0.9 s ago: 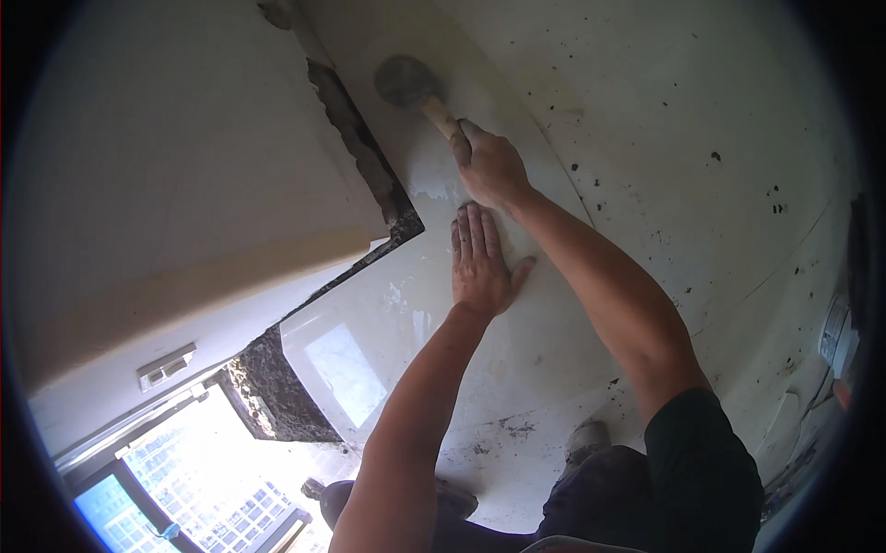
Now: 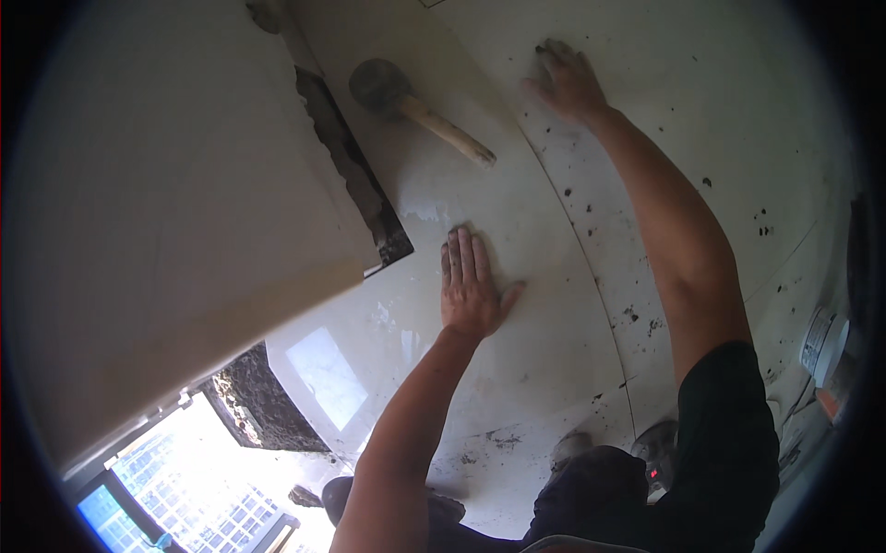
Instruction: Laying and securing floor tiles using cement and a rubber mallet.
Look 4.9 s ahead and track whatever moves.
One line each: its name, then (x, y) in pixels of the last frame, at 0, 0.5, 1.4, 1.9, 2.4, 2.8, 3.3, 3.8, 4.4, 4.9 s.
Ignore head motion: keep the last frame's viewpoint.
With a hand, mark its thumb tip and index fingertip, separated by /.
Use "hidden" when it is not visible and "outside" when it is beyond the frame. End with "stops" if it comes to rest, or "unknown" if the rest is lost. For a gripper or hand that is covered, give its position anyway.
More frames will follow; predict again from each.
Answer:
left hand: (518, 287)/(473, 237) (513, 321)/(469, 277) (527, 324)/(499, 302) (530, 326)/(503, 302) (527, 327)/(496, 303) (522, 329)/(486, 300) (513, 313)/(470, 271) (514, 282)/(471, 234) (504, 275)/(462, 231) (438, 429)/(453, 403)
right hand: (521, 78)/(534, 49) (495, 58)/(504, 18) (511, 63)/(531, 31) unknown

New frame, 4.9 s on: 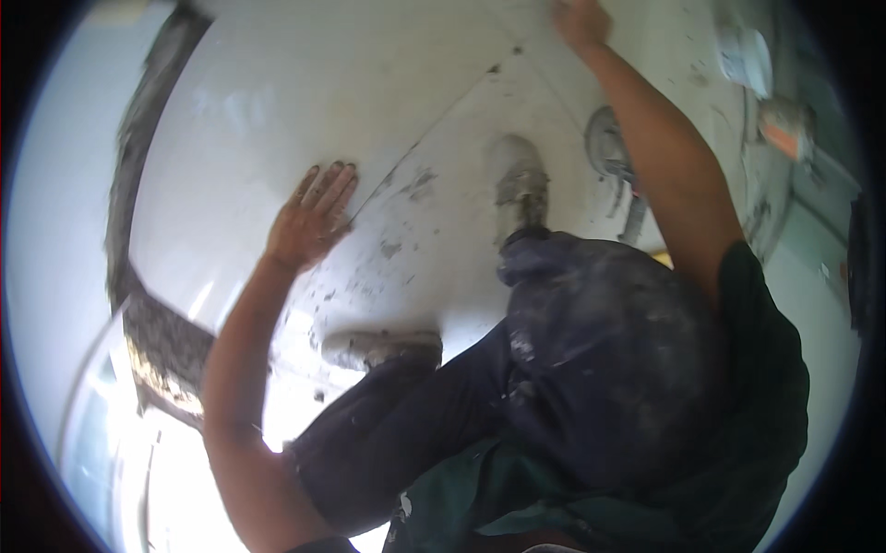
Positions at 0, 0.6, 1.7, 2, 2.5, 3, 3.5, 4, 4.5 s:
large notched cream floor tile: (298, 104) (317, 136) (300, 95) (308, 97) (286, 107) (289, 102) (297, 97) (293, 92) (302, 97)
left hand: (348, 222)/(347, 168) (239, 316)/(247, 316) (230, 312)/(239, 309) (228, 308)/(239, 301) (209, 336)/(225, 328) (206, 334)/(225, 325) (211, 323)/(230, 312) (204, 323)/(226, 317) (207, 328)/(231, 321)
right hand: (562, 4)/outside (526, 44)/(549, 18) (455, 113)/(494, 62) (464, 107)/(507, 60) (439, 89)/(444, 104) (441, 86)/(433, 96) (540, 36)/(492, 36) outside outside

